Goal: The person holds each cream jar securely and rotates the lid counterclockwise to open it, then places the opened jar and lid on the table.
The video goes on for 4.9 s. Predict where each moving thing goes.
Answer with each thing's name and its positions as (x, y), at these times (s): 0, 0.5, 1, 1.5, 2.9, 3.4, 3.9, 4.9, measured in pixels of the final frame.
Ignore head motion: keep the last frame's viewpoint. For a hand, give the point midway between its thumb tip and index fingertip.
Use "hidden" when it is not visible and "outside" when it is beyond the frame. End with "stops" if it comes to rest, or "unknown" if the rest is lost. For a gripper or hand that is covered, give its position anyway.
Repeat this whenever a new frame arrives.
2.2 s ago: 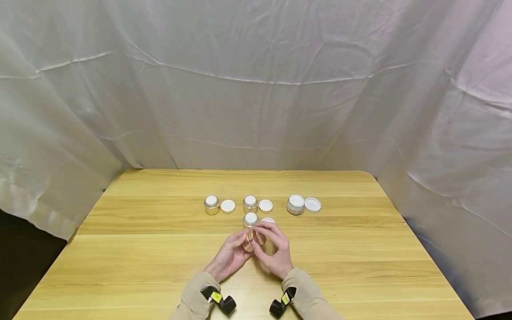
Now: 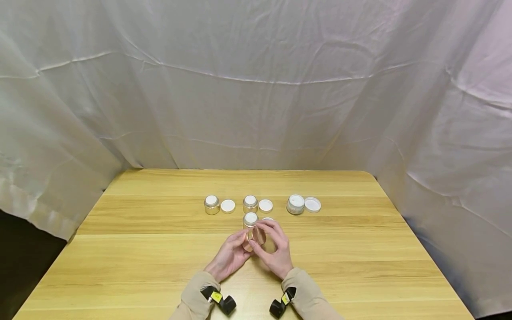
small gold cream jar: (248, 243) (248, 242) (249, 241) (252, 239) (234, 225) (221, 222) (213, 219) (206, 216)
gold jar lid with white lining: (258, 236) (257, 235) (257, 233) (267, 230) (257, 239) (248, 240) (243, 244) (228, 235)
left hand: (254, 230) (255, 230) (254, 229) (253, 228) (234, 223) (223, 222) (216, 219) (210, 215)
right hand: (255, 234) (254, 236) (257, 231) (266, 228) (255, 233) (249, 243) (242, 242) (228, 234)

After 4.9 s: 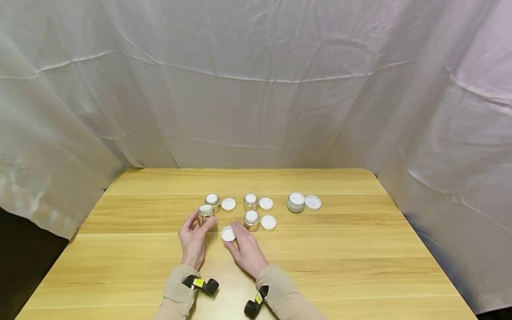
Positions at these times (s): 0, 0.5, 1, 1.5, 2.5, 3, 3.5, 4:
gold jar lid with white lining: (229, 234) (226, 228) (226, 224) stops
right hand: (229, 233) (229, 226) (229, 222) (229, 225) (244, 238) stops

